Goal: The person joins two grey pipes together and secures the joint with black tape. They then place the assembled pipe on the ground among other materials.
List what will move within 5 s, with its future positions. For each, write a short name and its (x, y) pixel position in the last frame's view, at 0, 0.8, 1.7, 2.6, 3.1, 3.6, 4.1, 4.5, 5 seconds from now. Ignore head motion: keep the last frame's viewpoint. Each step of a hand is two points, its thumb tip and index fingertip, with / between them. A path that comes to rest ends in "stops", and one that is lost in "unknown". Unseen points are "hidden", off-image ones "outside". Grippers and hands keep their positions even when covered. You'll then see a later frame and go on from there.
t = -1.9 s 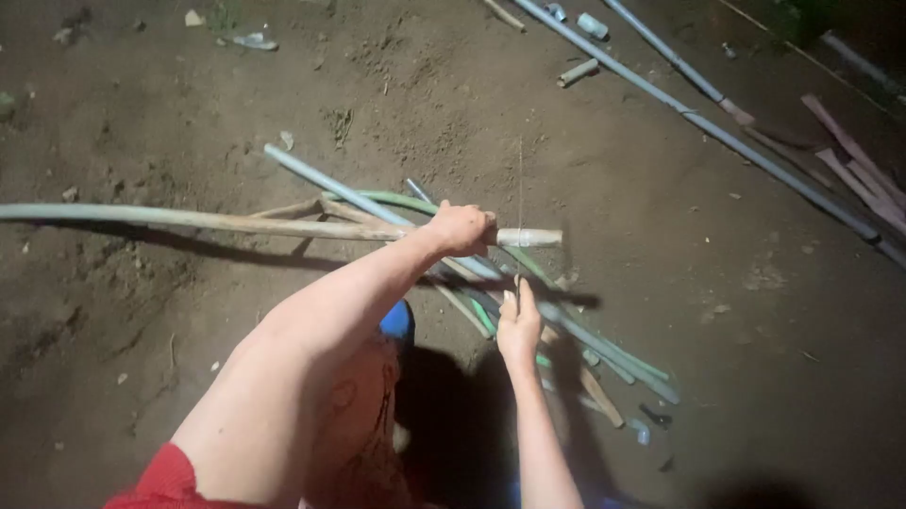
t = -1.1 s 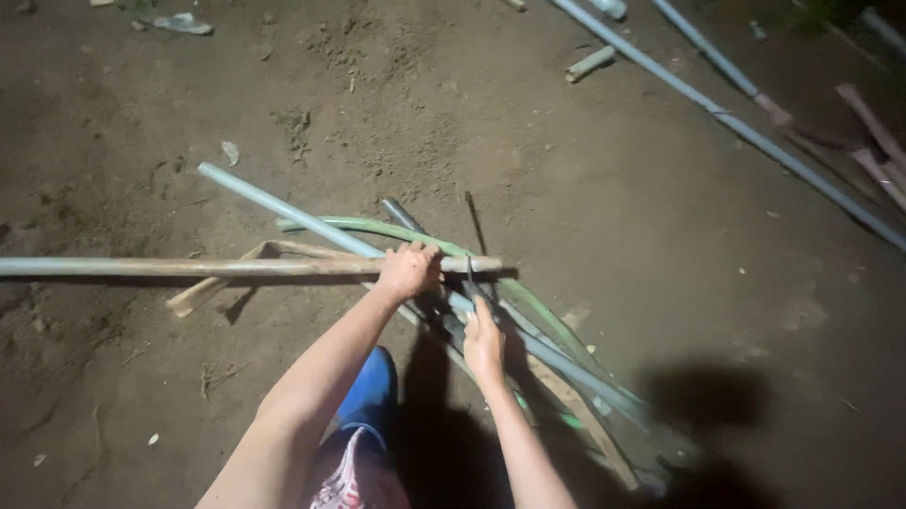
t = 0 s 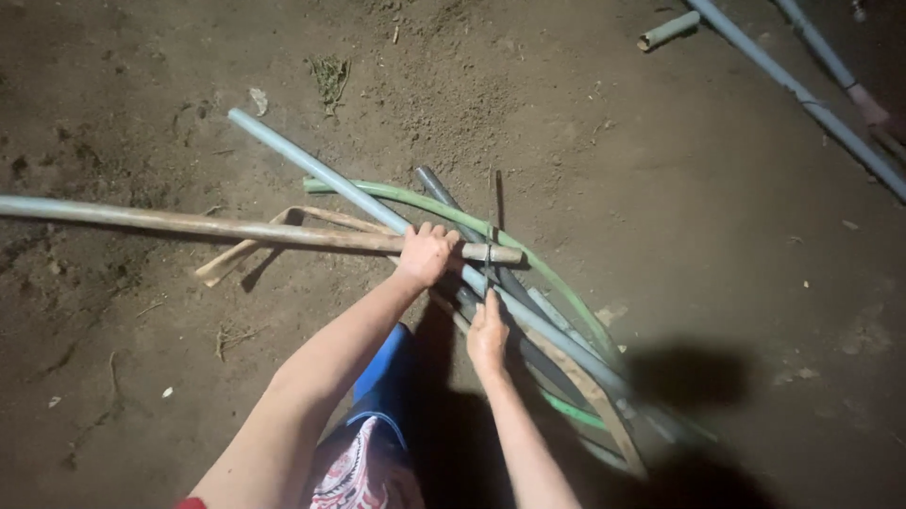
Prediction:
long brown-stained grey pipe: (255, 230) (293, 226) (276, 232) (264, 234) (245, 239) (253, 249) (293, 272) (253, 275) (290, 284)
hacksaw blade: (490, 240) (481, 263) (544, 234) (516, 267) stops
long blue-grey pipe with socket end: (467, 273) (467, 273) (467, 273) (467, 273) (467, 273) (467, 273) (467, 273) (506, 384) (721, 485)
short grey pipe: (583, 344) (583, 344) (583, 344) (603, 362) (605, 361) (610, 386) (623, 411) (631, 477) outside
left hand: (451, 248)/(448, 247) (444, 258)/(442, 252) (423, 279)/(425, 258) (373, 260)/(369, 253) (371, 271)/(368, 263) (372, 281)/(371, 275) (406, 320)/(388, 280) (392, 316)/(383, 288) (417, 312)/(410, 270)
right hand: (482, 307)/(491, 290) (474, 316)/(480, 300) (537, 299)/(543, 285) (567, 329)/(563, 334) (563, 339)/(573, 327) (544, 380)/(555, 360) (541, 399)/(548, 371) (545, 456)/(551, 427) (709, 478)/(725, 456)

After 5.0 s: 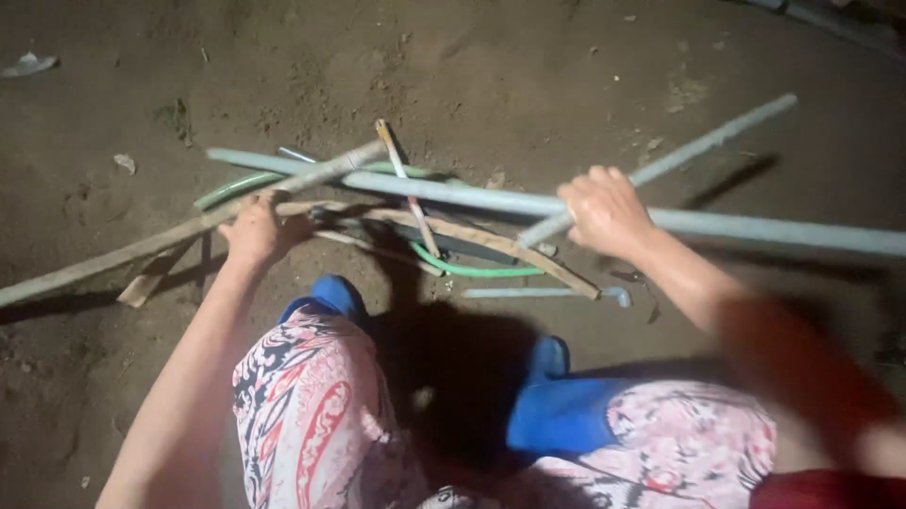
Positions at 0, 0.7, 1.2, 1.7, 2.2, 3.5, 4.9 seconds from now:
long brown-stained grey pipe: (184, 230) outside (152, 310) stops
long blue-grey pipe with socket end: (552, 208) (476, 173) (390, 57) (182, 21) (123, 82) (146, 118) (125, 82)
short grey pipe: (658, 168) (650, 150) (581, 104) (541, 97) (647, 176) (456, 101) outside
left hand: (305, 221)/(287, 197) (382, 151)/(363, 113) (389, 190)/(378, 169) outside (57, 47)/(114, 54) (247, 70)/(177, 25) (396, 72)/(385, 23)
right hand: (577, 227)/(573, 203) (583, 197)/(554, 162) (487, 144)/(482, 101) (577, 111)/(524, 55) (605, 135)/(619, 84) (458, 134)/(468, 85) outside

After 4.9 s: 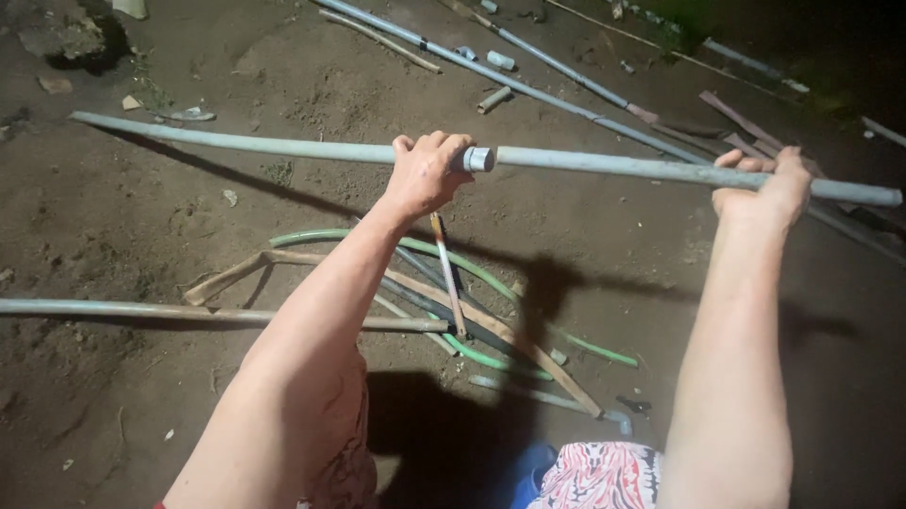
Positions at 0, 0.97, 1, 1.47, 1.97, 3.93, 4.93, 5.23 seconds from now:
long blue-grey pipe with socket end: (290, 147) (287, 147) (288, 148) (287, 146) (285, 144) (471, 129) (257, 173) (271, 211)
short grey pipe: (694, 174) (681, 139) (681, 139) (677, 141) (684, 202) (708, 262) (571, 316) (546, 318)
right hand: (790, 149)/(782, 161) (815, 79)/(815, 100) (815, 76)/(817, 96) (802, 87)/(820, 91) (765, 113)/(781, 102) (685, 235)/(700, 216) (510, 260)/(522, 237) (482, 262)/(495, 240)

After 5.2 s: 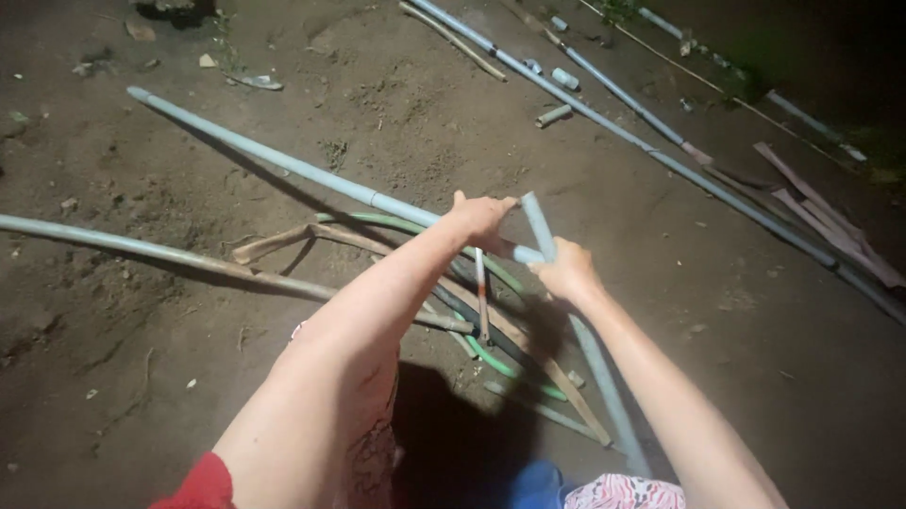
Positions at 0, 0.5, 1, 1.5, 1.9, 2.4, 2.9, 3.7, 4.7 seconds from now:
long blue-grey pipe with socket end: (340, 185) (358, 158) (356, 144) (369, 146) (363, 153) (371, 170) (376, 181) (344, 162) (353, 153)
short grey pipe: (586, 336) (730, 249) (849, 282) (833, 253) (822, 259) (782, 273) (739, 286) (586, 296) (587, 270)
left hand: (513, 264)/(515, 210) (519, 202)/(529, 197) (511, 189)/(524, 176) (530, 206)/(540, 174) (529, 221)/(543, 186) (531, 250)/(552, 217) (526, 258)/(550, 235) (450, 231)/(455, 234) (458, 213)/(466, 207)
right hand: (532, 270)/(547, 252) (726, 214)/(717, 218) (792, 262)/(796, 276) (806, 239)/(788, 253) (782, 239)/(766, 249) (626, 247)/(630, 234) (650, 249)/(645, 265) (523, 260)/(514, 267) (552, 254)/(546, 258)

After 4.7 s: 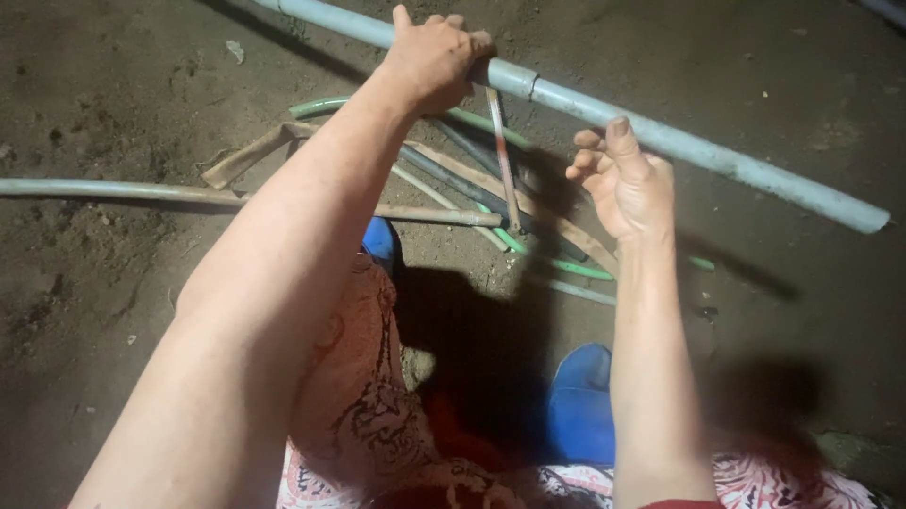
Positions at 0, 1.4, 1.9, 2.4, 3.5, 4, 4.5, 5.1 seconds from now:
long blue-grey pipe with socket end: (297, 6) (335, 31) (344, 41) (345, 43) (318, 45) (299, 40) (299, 41) (312, 49)
short grey pipe: (701, 153) (605, 249) (523, 271) (505, 278) stops
dirty grey pipe with elbow fitting: (602, 298) (602, 298) (602, 298) (616, 298) (656, 263) (791, 171) (779, 172) (760, 204)
left hand: (467, 75)/(477, 63) (494, 124)/(497, 91) (495, 120)/(486, 106) (491, 119)/(483, 107) (483, 119)/(477, 115) (471, 132)/(479, 103) (476, 134)/(484, 106) (502, 152)/(514, 123)
right hand: (615, 120)/(602, 125) (607, 249)/(596, 258) (512, 261)/(505, 276) (555, 304)/(554, 283) (670, 250)/(669, 263) (648, 163)/(668, 157) (629, 147)/(651, 149) (586, 152)/(604, 157)

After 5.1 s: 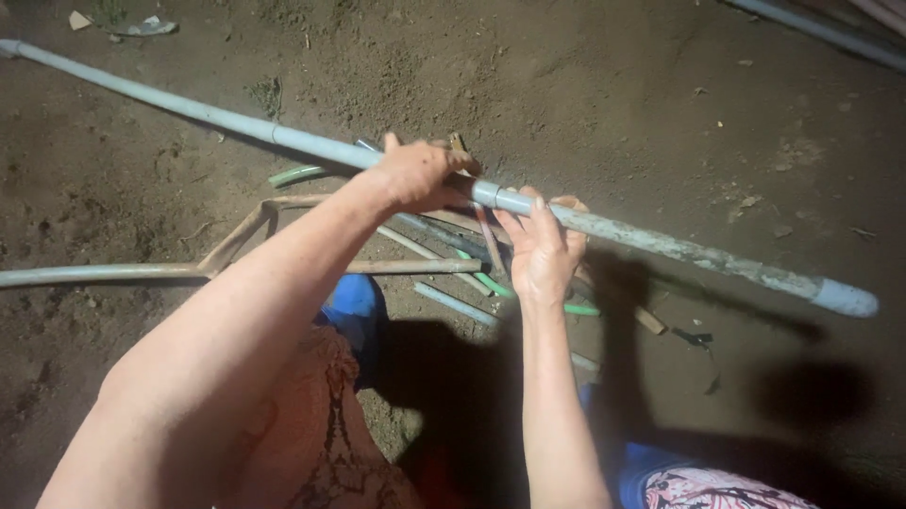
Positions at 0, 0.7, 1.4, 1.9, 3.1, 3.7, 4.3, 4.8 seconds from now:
long blue-grey pipe with socket end: (273, 133) (278, 132) (290, 125) (309, 126) (327, 141) (307, 128) (332, 113) (319, 128)
short grey pipe: (498, 324) (498, 324) (498, 324) (498, 324) (498, 324) (526, 308) (575, 221) (594, 299)
dirty grey pipe with elbow fitting: (679, 250) (672, 249) (692, 238) (667, 227) (578, 208) (567, 197) (628, 192) (587, 281)
left hand: (463, 206)/(473, 177) (493, 221)/(495, 194) (497, 205)/(498, 178) (492, 201)/(498, 178) (492, 220)/(499, 205) (495, 195)/(498, 193) (503, 189)/(499, 170) (483, 210)/(483, 189)
right hand: (538, 201)/(557, 203) (531, 201)/(548, 202) (510, 216)/(520, 209) (499, 254)/(505, 252) (482, 301)/(487, 295) (514, 319)/(509, 301) (556, 218)/(573, 192) (572, 294)/(577, 269)

